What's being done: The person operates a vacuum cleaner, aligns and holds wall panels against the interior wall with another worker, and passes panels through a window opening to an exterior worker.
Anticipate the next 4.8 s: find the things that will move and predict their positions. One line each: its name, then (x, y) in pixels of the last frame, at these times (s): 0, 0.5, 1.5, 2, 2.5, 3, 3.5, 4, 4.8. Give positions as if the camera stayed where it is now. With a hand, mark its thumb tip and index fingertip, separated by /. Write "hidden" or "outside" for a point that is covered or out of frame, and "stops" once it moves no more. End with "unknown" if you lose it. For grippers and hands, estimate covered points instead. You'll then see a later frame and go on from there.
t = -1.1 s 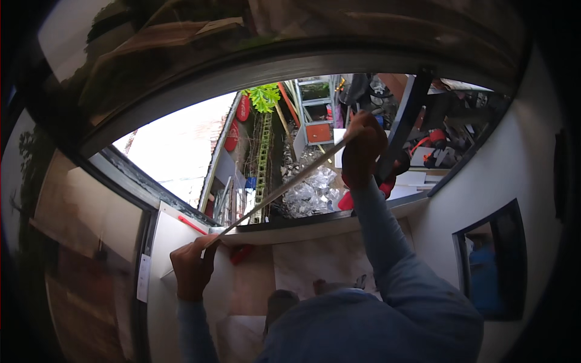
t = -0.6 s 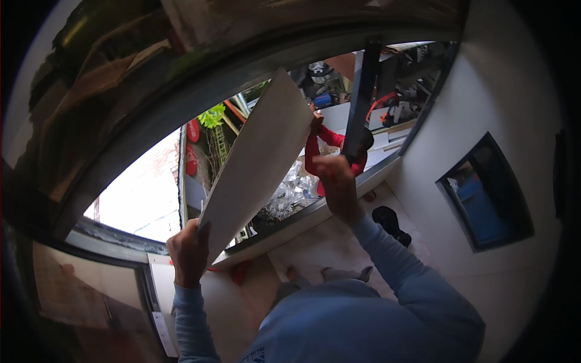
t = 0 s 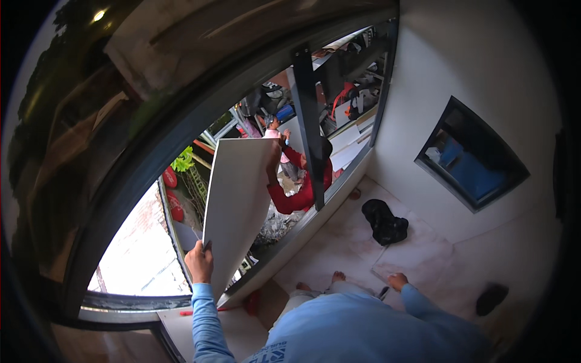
white rectangular wall panel: (236, 204) (246, 193) (278, 192) (277, 187) (294, 182) (290, 186) (293, 187) (290, 182) (290, 182)
left hand: (208, 244)/(205, 246) (223, 214)/(219, 217) (267, 175)/(261, 177) (265, 177)/(260, 179) (272, 176)/(267, 177) (270, 175)/(267, 177) (276, 190)/(274, 193) (262, 242)/(260, 244) (356, 217)/(370, 220)
right hand: (386, 278)/(389, 280) (398, 290)/(395, 296) (346, 346)/(344, 348) (348, 337)/(343, 340) (348, 333)/(342, 337) (345, 324)/(341, 328) (347, 313)/(343, 317) (353, 308)/(346, 311) (354, 225)/(358, 210)

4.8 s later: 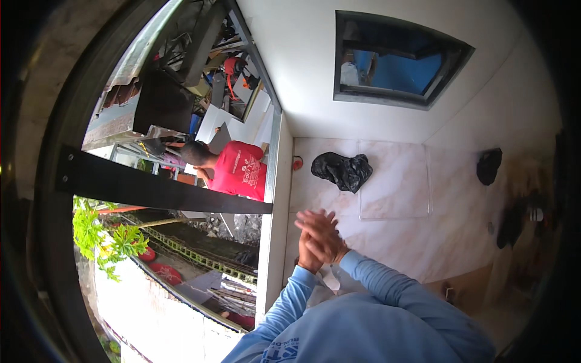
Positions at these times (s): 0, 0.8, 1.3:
left hand: (304, 223)/(323, 212) (272, 301)/(274, 302) (263, 289)/(266, 288)
right hand: (307, 242)/(301, 220) (385, 252)/(384, 257) (373, 244)/(373, 248)

